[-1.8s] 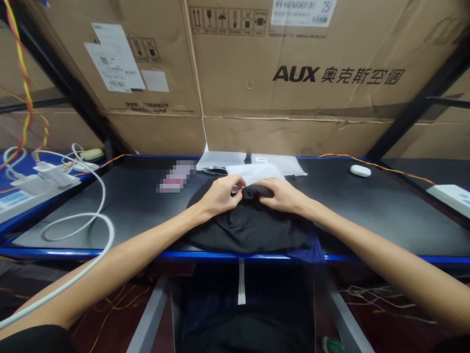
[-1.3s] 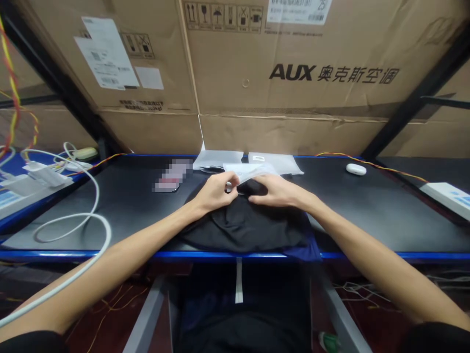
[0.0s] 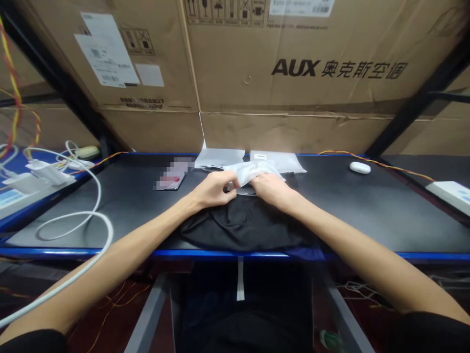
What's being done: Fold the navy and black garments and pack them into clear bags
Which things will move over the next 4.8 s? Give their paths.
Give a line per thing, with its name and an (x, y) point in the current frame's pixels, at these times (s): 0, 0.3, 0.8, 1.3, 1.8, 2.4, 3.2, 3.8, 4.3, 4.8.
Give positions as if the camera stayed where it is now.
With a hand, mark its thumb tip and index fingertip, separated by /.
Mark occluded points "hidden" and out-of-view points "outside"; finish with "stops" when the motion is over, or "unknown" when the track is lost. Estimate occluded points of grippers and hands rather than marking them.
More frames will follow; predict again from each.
frosted clear plastic bag: (251, 173) (252, 172) (251, 172) (249, 173) (247, 171) (250, 172) (252, 173) (257, 174) (227, 154) (225, 153)
left hand: (233, 190)/(237, 190) (231, 188)/(236, 188) (228, 187)/(232, 188) (221, 182)/(241, 178) (255, 194)/(258, 187) (258, 191)/(251, 192) (217, 178)/(219, 181) (237, 177)/(253, 168) (217, 163)/(226, 151) (232, 171)/(236, 155)
right hand: (256, 184)/(245, 184) (253, 187)/(246, 186) (262, 191)/(247, 184) (281, 191)/(272, 185) (276, 194)/(277, 197) (282, 191)/(283, 199) (286, 190)/(287, 199) (287, 187)/(280, 188) (278, 194)/(271, 189) (270, 204)/(263, 191)

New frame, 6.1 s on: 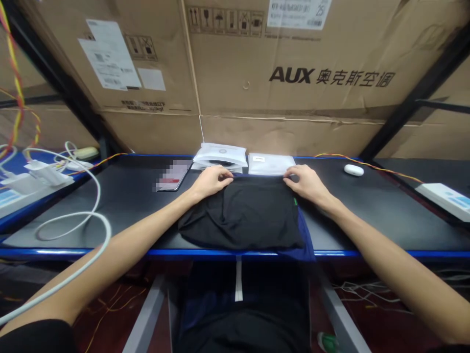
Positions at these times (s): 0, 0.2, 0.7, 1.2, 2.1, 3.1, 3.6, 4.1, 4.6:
black garment: (242, 213) (243, 211) (242, 216) (241, 216) (244, 203) (233, 197) (264, 202) stops
left hand: (232, 180)/(233, 179) (230, 175)/(231, 175) (220, 191)/(228, 194) (222, 201)/(227, 201) (209, 193)/(207, 192) (199, 193)/(186, 196) (257, 192)/(251, 192) (253, 195)/(246, 195) (239, 199)/(224, 204)
right hand: (285, 180)/(284, 180) (288, 177)/(285, 177) (293, 200)/(289, 202) (286, 212)/(282, 210) (289, 206)/(289, 205) (241, 232)/(231, 211) (279, 216)/(269, 202) (287, 209)/(277, 197) (287, 211)/(278, 197)

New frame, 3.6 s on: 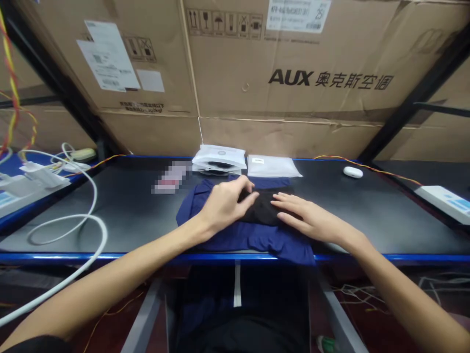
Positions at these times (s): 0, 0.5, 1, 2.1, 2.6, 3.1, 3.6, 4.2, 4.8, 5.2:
black garment: (264, 206) (265, 206) (262, 205) (276, 209) (273, 209) (274, 209) (274, 209) (273, 209) (273, 205) (267, 203)
frosted clear plastic bag: (272, 166) (272, 166) (272, 166) (272, 166) (272, 166) (272, 166) (273, 172) (237, 183) stops
left hand: (256, 195)/(250, 194) (252, 198)/(245, 198) (238, 202)/(223, 206) (245, 215)/(247, 193) (241, 207)/(242, 192) (257, 187)/(259, 178) (249, 186)/(260, 184) (232, 202)/(234, 203) (233, 196)/(229, 203) (231, 197)/(230, 197)
right hand: (278, 219)/(268, 204) (286, 212)/(276, 200) (287, 214)/(278, 200) (285, 211)/(272, 192) (275, 223)/(262, 203) (275, 223)/(262, 202) (278, 232)/(263, 202) (281, 222)/(264, 204) (280, 214)/(266, 204) (276, 213)/(261, 199)

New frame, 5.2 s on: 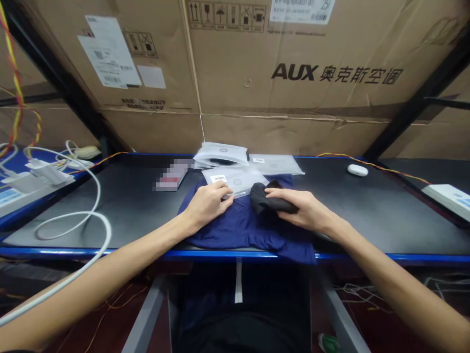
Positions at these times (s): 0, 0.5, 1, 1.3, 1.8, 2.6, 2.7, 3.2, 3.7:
black garment: (269, 201) (248, 208) (247, 200) (247, 192) (243, 186) (240, 184) stops
left hand: (233, 194)/(232, 194) (228, 196)/(240, 188) (231, 194)/(229, 196) (228, 196)/(230, 194) (224, 194)/(227, 192) (225, 197)/(224, 195) (225, 198)/(226, 197) (224, 195)/(224, 195) (221, 196)/(223, 196)
right hand: (278, 211)/(263, 197) (256, 223)/(237, 209) (252, 210)/(237, 197) (248, 198)/(238, 193) (244, 192)/(244, 186) unknown

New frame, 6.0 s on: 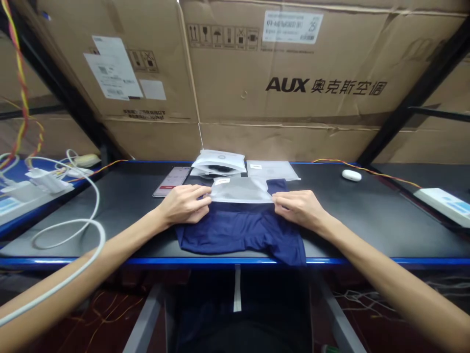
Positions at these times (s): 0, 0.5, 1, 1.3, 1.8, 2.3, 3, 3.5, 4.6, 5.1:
frosted clear plastic bag: (241, 190) (245, 191) (237, 162) (222, 157) (221, 157) stops
navy garment: (242, 225) (242, 225) (242, 225) (242, 225) (242, 225) (242, 225) (240, 219) (241, 223) (244, 210) (243, 209)
left hand: (205, 202)/(205, 205) (231, 200)/(247, 187) (222, 169)/(236, 159) (222, 166)/(228, 155) (233, 179)/(236, 166) (242, 213)/(245, 191) (231, 189)/(233, 183) (229, 188)/(228, 187) (229, 198)/(231, 196) (205, 236)/(211, 224)
right hand: (277, 203)/(276, 208) (275, 204)/(273, 208) (279, 199)/(270, 197) (276, 202)/(268, 199) (268, 210)/(260, 201) (256, 211)/(249, 193) (265, 194)/(259, 190) (278, 185)/(276, 185) (278, 198)/(278, 196) (280, 239)/(286, 229)

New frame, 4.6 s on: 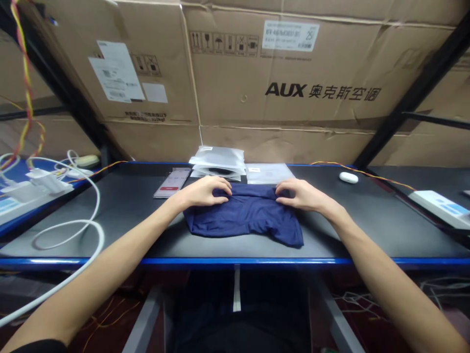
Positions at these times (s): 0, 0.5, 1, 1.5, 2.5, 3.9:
navy garment: (244, 211) (243, 210) (245, 198) (242, 197) (235, 196) (249, 196)
left hand: (229, 199)/(231, 198) (206, 237)/(212, 225) (218, 188)/(218, 187) (216, 192)/(212, 188) (203, 199)/(196, 193) (236, 183)/(222, 189)
right hand: (277, 199)/(278, 198) (279, 239)/(285, 229) (289, 198)/(287, 197) (282, 208)/(279, 200) (258, 215)/(250, 198) (271, 202)/(266, 189)

